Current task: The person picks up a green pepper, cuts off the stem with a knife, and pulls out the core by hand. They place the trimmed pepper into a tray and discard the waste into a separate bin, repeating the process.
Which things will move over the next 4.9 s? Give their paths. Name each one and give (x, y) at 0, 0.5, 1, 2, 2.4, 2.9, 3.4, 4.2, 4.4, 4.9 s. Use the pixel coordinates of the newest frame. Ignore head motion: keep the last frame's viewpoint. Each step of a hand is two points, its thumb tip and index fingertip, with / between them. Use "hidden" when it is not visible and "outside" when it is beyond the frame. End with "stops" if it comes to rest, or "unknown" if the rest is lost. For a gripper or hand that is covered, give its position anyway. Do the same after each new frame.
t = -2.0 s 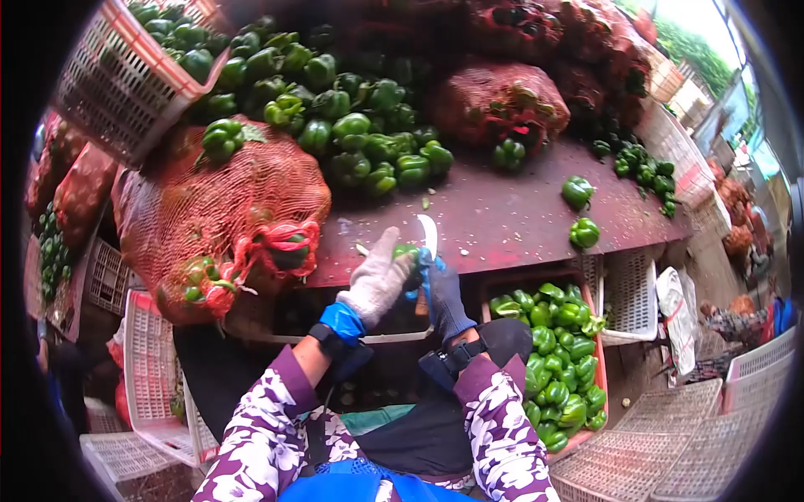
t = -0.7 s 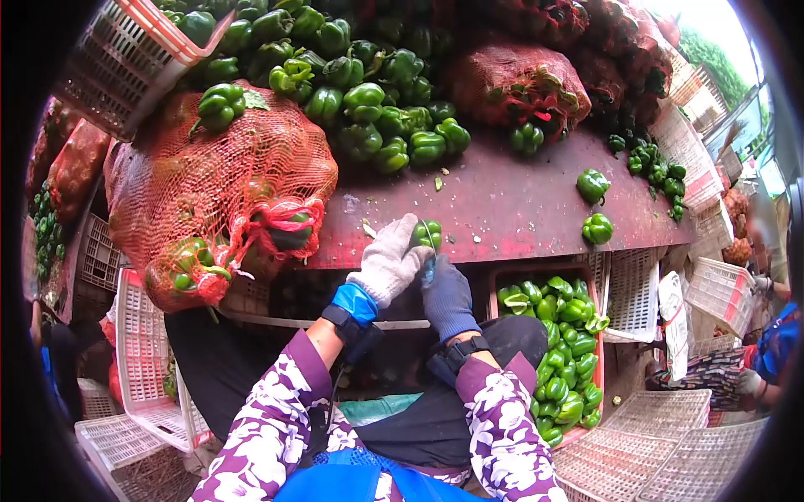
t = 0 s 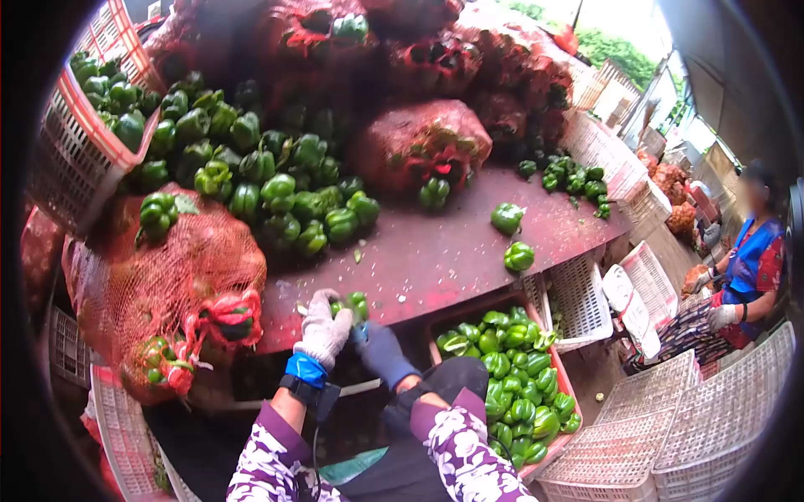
curved knife: (357, 321) (379, 288) (395, 287) (356, 307) (368, 306) (375, 304) (388, 295) (565, 431) (567, 426) hidden
green bell pepper: (353, 306) (356, 303) (370, 297) (336, 330) (337, 342) (347, 316) (340, 304) (564, 430) (561, 430) (551, 436)
left hand: (344, 312)/(335, 299) (338, 316)/(332, 299) (309, 299)/(303, 284) (329, 330)/(325, 313) (308, 345)/(307, 320) (308, 300)/(308, 271) (335, 321)/(338, 293) (386, 402)/(396, 388) (387, 403)/(397, 389) (371, 405)/(380, 397)
right hand: (354, 331)/(362, 331) (362, 298)/(371, 299) (378, 292)/(376, 295) (334, 329)/(336, 313) (349, 326)/(344, 323) (356, 313)/(354, 308) (373, 307)/(367, 308) (549, 438)/(564, 425) (554, 439)/(565, 429) (579, 429)/(574, 432)

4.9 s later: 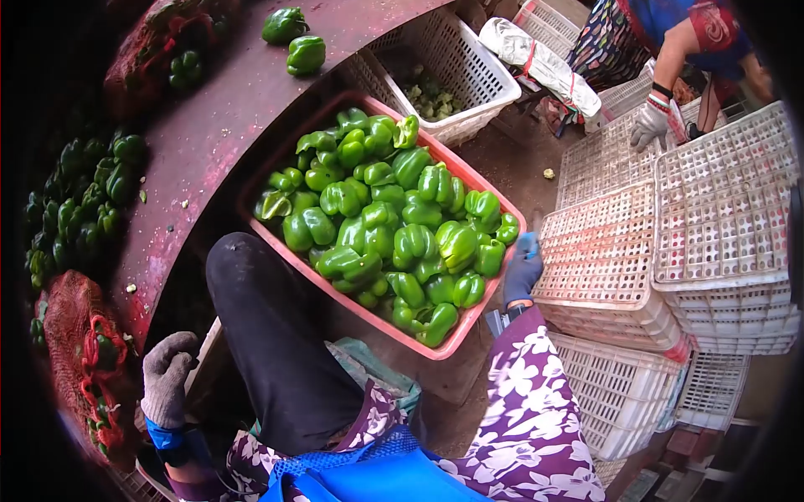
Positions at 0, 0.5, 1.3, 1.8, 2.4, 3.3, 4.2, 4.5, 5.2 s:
curved knife: hidden hidden (515, 187) (102, 222) (109, 261) (140, 248) (140, 273) (151, 266) (152, 257)
green bell pepper: (129, 149) (129, 149) (131, 153) (120, 235) (124, 286) (124, 282) (142, 273) stops
left hand: (185, 361)/(192, 344) (161, 327)/(163, 315) (126, 161)/(126, 141) (114, 260)/(90, 234) (121, 317)/(86, 283) (121, 307)/(104, 288) (141, 297)/(117, 286) (143, 296)/(117, 281) (133, 283)/(121, 280)
right hand: (524, 235)/(522, 240) (486, 218)/(492, 209) (492, 198)/(497, 188) (100, 258)/(108, 220) (110, 303)/(115, 264) (130, 269)/(145, 263) (144, 292)/(157, 283) (155, 287)/(166, 276) (163, 294)/(173, 283)

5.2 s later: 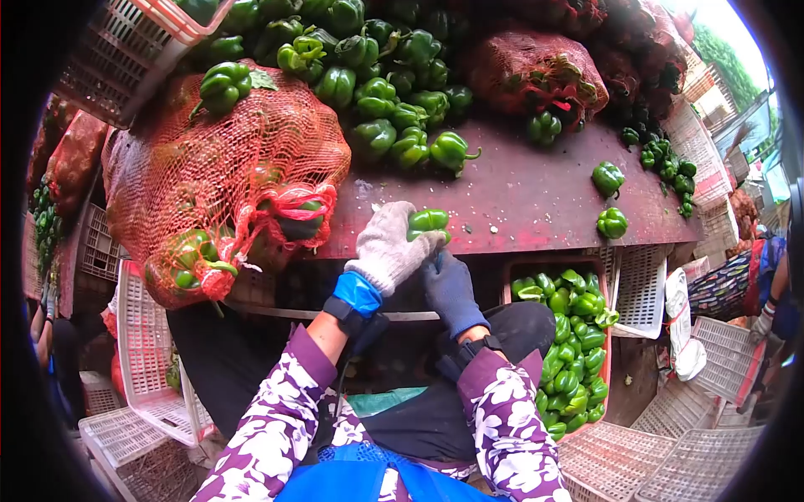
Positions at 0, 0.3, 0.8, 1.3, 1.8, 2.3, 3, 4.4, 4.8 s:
curved knife: (452, 234) (454, 231) (449, 221) (435, 241) (453, 237) (443, 257) (620, 271) (585, 422) (557, 414)
green bell pepper: (428, 226) (423, 235) (424, 235) (417, 270) (419, 262) (412, 295) (572, 275) (555, 413) (541, 424)
left hand: (434, 236)/(411, 212) (418, 252)/(407, 232) (422, 263)/(407, 235) (407, 278)/(402, 250) (418, 268)/(402, 254) (413, 307)/(409, 301) (359, 285)/(357, 242) (563, 420)/(583, 397) (553, 394)/(561, 381)
right hand: (423, 261)/(432, 262) (442, 246)/(441, 255) (448, 243)/(431, 237) (418, 271)/(414, 250) (421, 265)/(425, 238) (424, 294)/(408, 270) (599, 286)/(590, 257) (567, 419)/(570, 406) (541, 427)/(553, 418)

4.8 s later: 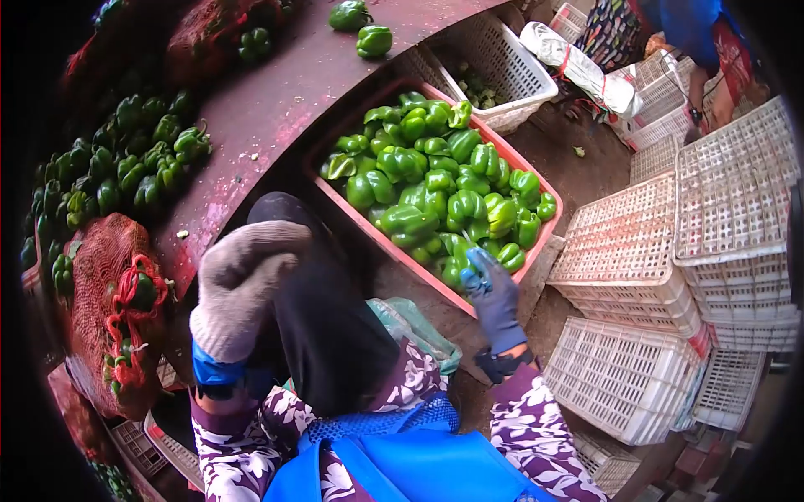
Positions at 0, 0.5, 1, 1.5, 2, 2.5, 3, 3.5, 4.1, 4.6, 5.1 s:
curved knife: (471, 246) (473, 231) (477, 228) (202, 150) (189, 188) (211, 201) (202, 214) (209, 216) (209, 216) (220, 237) (209, 223)
green bell pepper: (191, 144) (191, 144) (198, 146) (199, 182) (210, 202) (205, 210) (201, 220) (207, 221) (208, 218) (205, 224) (201, 223)
left hand: (287, 261)/(298, 238) (168, 207)/(151, 196) (197, 147)/(192, 130) (156, 202)/(173, 172) (205, 239)/(177, 203) (203, 233)/(173, 210) (196, 235)/(176, 221) (209, 238)/(182, 228) (206, 232)/(179, 221) (204, 240)/(171, 225) (197, 228)/(172, 224)
right hand: (463, 274)/(473, 254) (464, 230)/(469, 221) (467, 228)/(476, 220) (195, 155)/(200, 169) (193, 220)/(198, 184) (217, 221)/(224, 215) (207, 239)/(216, 243) (212, 244)/(221, 247) (212, 242)/(225, 240) (217, 251)/(228, 249) (210, 248)/(219, 243)

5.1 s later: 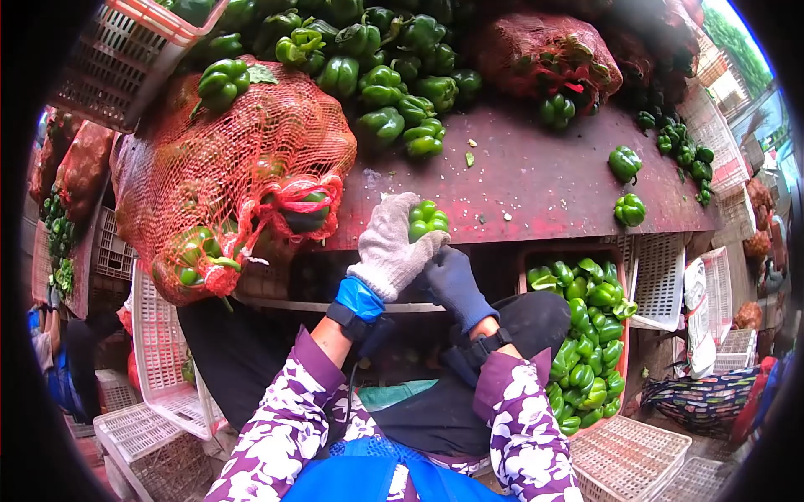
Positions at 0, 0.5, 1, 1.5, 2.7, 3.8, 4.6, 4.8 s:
curved knife: (438, 233) (441, 212) (506, 208) (654, 390) (640, 356) (640, 372) stops
green bell pepper: (427, 222) (408, 231) (461, 223) (462, 211) (419, 189) (569, 396) (641, 373) (620, 364)
left hand: (436, 235)/(413, 201) (394, 234)/(392, 216) (429, 209)/(432, 202) (467, 204)/(464, 180) (427, 191)/(423, 184) (559, 414)/(569, 323) (400, 291)/(406, 272) (399, 286)/(406, 273)
right hand: (420, 254)/(424, 252) (431, 233)/(434, 242) (482, 223)/(471, 210) (633, 388)/(649, 382) (616, 384)/(636, 363) (589, 407)/(589, 358) (633, 378)/(644, 371) (615, 368)/(626, 361)

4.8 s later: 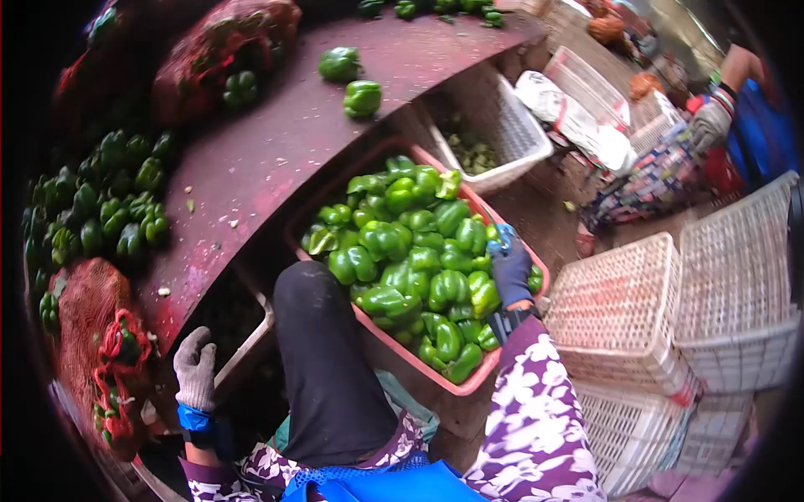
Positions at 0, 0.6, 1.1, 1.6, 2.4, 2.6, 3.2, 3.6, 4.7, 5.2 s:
curved knife: (527, 224) (511, 223) (193, 223) (196, 269) (196, 254) (189, 251) (172, 267) (159, 281) (152, 283) (311, 169)
green bell pepper: (153, 223) (156, 220) (181, 281) (184, 272) (185, 286) (180, 294) (193, 315) (180, 322) (175, 326) (270, 221)
left hand: (207, 347)/(204, 333) (161, 231)/(140, 206) (175, 304)/(158, 271) (174, 297)/(157, 272) (170, 297)/(159, 290) (164, 302)/(151, 284) (171, 312)/(173, 292) (164, 323)/(169, 315) (138, 338)/(146, 332) (188, 356)/(189, 347)
right hand: (494, 245)/(502, 228) (510, 243)/(524, 223) (202, 267)/(209, 257) (203, 289)/(216, 281) (203, 279)/(213, 284) (191, 277)/(200, 283) (176, 294)/(185, 305) (153, 305)/(171, 315) (152, 329)/(153, 309) (276, 233)/(275, 220)

